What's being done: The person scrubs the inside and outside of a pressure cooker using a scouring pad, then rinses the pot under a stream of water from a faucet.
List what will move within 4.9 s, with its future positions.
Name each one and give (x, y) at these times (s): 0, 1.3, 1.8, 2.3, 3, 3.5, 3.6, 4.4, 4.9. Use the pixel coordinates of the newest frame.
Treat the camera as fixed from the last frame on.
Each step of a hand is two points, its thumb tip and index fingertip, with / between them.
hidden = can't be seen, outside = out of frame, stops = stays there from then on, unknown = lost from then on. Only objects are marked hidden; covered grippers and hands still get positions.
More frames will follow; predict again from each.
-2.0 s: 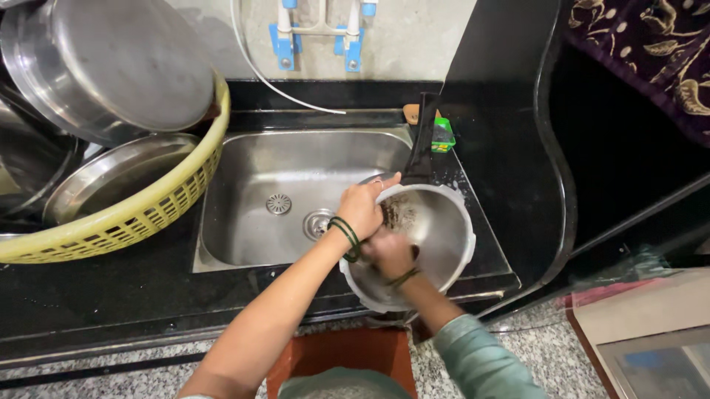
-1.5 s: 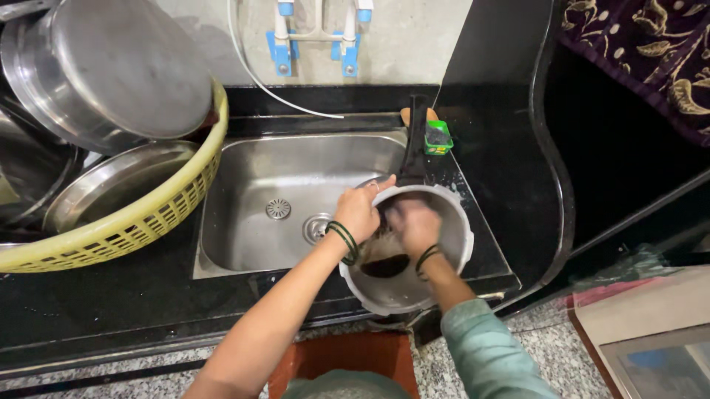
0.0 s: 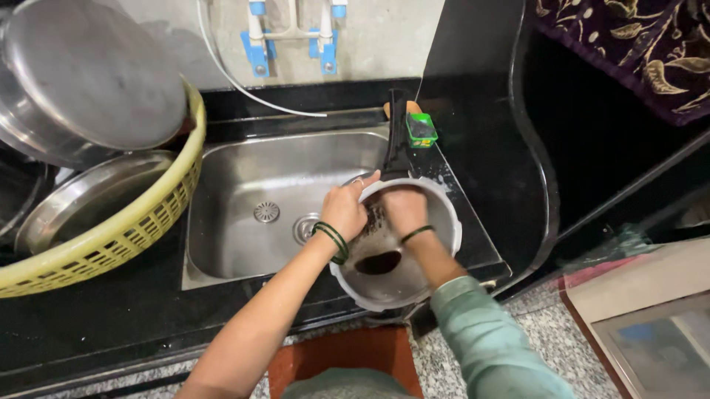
metal pressure cooker with black handles: (396, 243) (397, 230) (407, 233) (406, 224) (404, 224) stops
dark blue scouring pad: hidden (407, 186) hidden hidden (363, 235) (361, 230) (361, 230) (360, 230) (357, 240)
left hand: (355, 203)/(380, 171) (358, 193)/(379, 163) (369, 193)/(388, 164) (364, 191)/(382, 161) (365, 192)/(380, 159) (363, 187)/(381, 159) (365, 190)/(380, 161) (359, 184)/(372, 155) (356, 189)/(369, 160)
right hand: (382, 204)/(378, 194) (405, 178)/(402, 174) (369, 195)/(367, 195) (371, 225)/(369, 215) (372, 229)/(369, 220) (368, 238)/(370, 228) (372, 216)/(374, 208) (370, 231)/(370, 222) (356, 242)/(358, 236)

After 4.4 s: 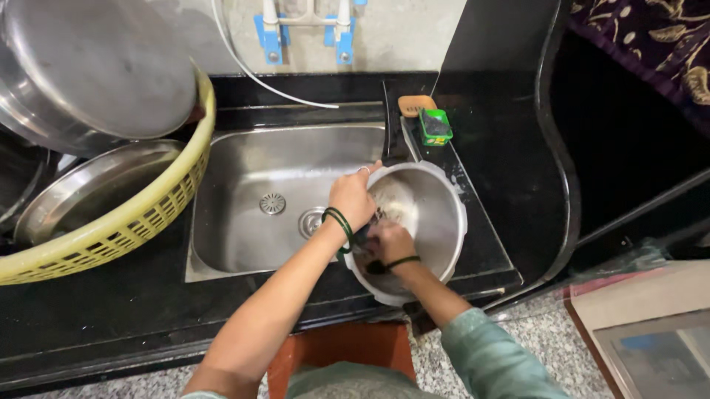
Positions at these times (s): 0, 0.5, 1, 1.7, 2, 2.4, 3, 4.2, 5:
metal pressure cooker with black handles: (405, 232) (404, 237) (404, 249) (402, 251) (400, 263) (402, 255) (377, 262) (397, 259) (393, 253)
dark blue scouring pad: (363, 235) (360, 245) (356, 256) hidden hidden hidden (345, 259) (384, 228) (357, 235)
left hand: (366, 191)/(381, 161) (362, 196)/(377, 166) (364, 205)/(388, 173) (355, 216)/(381, 183) (353, 219)/(380, 186) (352, 217)/(375, 178) (386, 205)/(397, 200) (371, 225)/(390, 190) (345, 237)/(367, 195)
right hand: (373, 236)/(374, 227) (359, 247)/(360, 241) (358, 249)/(362, 237) (357, 239)/(362, 223) (363, 231)/(361, 224) (355, 246)/(354, 234) (352, 270)/(346, 264) (373, 234)/(376, 222) (355, 237)/(361, 223)

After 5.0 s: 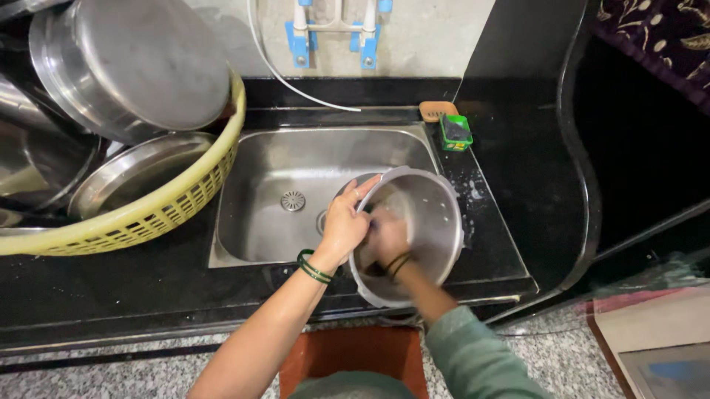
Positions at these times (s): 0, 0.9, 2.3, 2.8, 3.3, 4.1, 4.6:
dark blue scouring pad: (372, 223) (359, 228) (373, 201) (378, 206) (383, 195) (364, 251) (366, 223)
left hand: (360, 220)/(382, 180) (346, 223)/(367, 183) (344, 224)/(369, 185) (344, 216)/(364, 177) (346, 218)/(368, 180) (343, 221)/(359, 180) (345, 220)/(359, 178)
right hand: (370, 224)/(376, 212) (365, 239)/(368, 223) (376, 215)/(381, 201) (384, 216)/(390, 208) (385, 206)/(391, 196) (372, 253)/(374, 241) (370, 234)/(372, 224)

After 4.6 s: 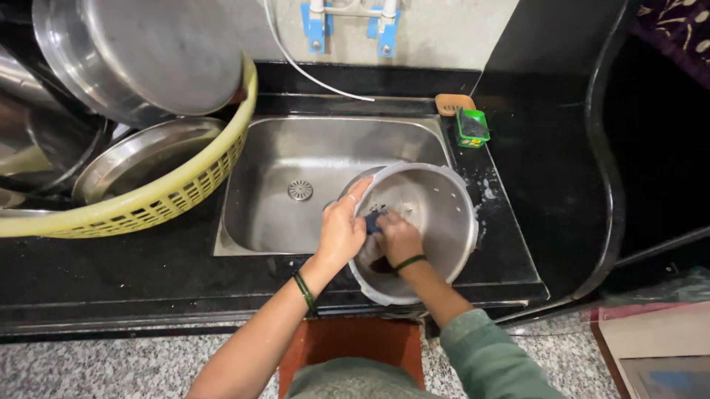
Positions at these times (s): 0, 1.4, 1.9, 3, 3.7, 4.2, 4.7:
metal pressure cooker with black handles: (410, 232) (409, 256) (412, 249) (419, 250) (422, 253) (427, 246) (426, 241)
dark blue scouring pad: (374, 222) (396, 233) hidden hidden (404, 224) (407, 223) (410, 221)
left hand: (355, 219)/(372, 177) (398, 207)/(433, 190) (396, 197)/(430, 178) (390, 201)/(424, 178) (403, 205)/(433, 183) (417, 195)/(439, 174) (411, 192)/(438, 172)
right hand: (377, 233)/(380, 223) (385, 237)/(394, 226) (369, 234)/(377, 225) (375, 227)/(383, 228) (392, 226)/(406, 218) (390, 238)/(397, 228) (403, 231)/(412, 225)

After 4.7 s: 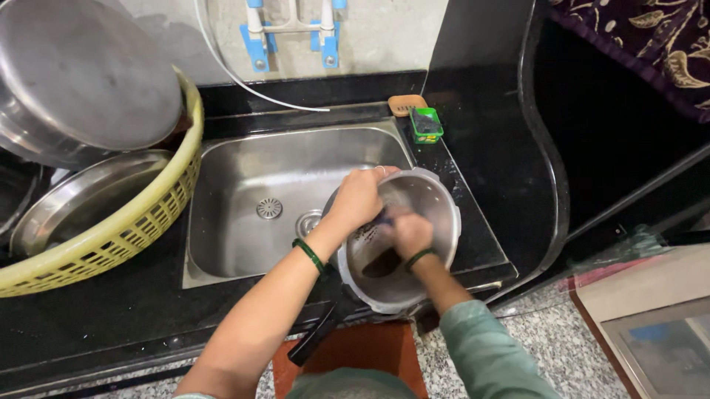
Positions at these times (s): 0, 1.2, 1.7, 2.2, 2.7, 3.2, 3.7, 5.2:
metal pressure cooker with black handles: (397, 239) (384, 235) (350, 233) (366, 237) (362, 255) (376, 251) (378, 245) (380, 232)
dark blue scouring pad: (384, 222) (345, 267) (340, 269) (335, 270) (329, 271) (349, 236) (380, 197) hidden
left hand: (376, 194)/(398, 171) (328, 223)/(340, 186) (304, 266)/(284, 232) (322, 204)/(323, 174) (309, 239)/(304, 195) (321, 231)/(316, 194) (324, 230)/(319, 192) (332, 221)/(320, 190)
right hand: (378, 233)/(386, 225) (350, 277)/(345, 258) (343, 267)/(346, 269) (347, 277)/(350, 276) (338, 279)/(336, 273) (352, 246)/(355, 237) (369, 203)/(377, 197) (353, 229)/(357, 216)

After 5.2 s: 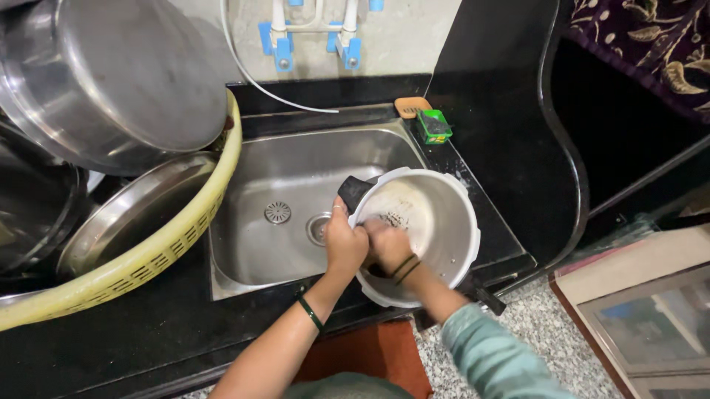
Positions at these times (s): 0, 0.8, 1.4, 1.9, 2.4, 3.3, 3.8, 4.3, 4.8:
metal pressure cooker with black handles: (414, 236) (415, 237) (417, 241) (423, 241) (429, 241) (434, 240) (430, 237) (404, 255) (434, 253)
dark blue scouring pad: hidden hidden (395, 207) (400, 203) (387, 215) (382, 225) (366, 229) (353, 265) (362, 246)
left hand: (363, 227)/(348, 196) (350, 229)/(341, 196) (352, 240)/(342, 207) (360, 242)/(347, 206) (365, 242)/(352, 209) (370, 244)/(353, 210) (366, 246)/(346, 214) (392, 201)/(421, 185) (393, 234)/(421, 192)
right hand: (373, 234)/(377, 221) (365, 246)/(361, 233) (397, 222)/(399, 207) (404, 221)/(408, 206) (392, 231)/(395, 217) (392, 228)/(396, 218) (371, 240)/(374, 229) (363, 273)/(356, 266) (389, 223)/(398, 203)

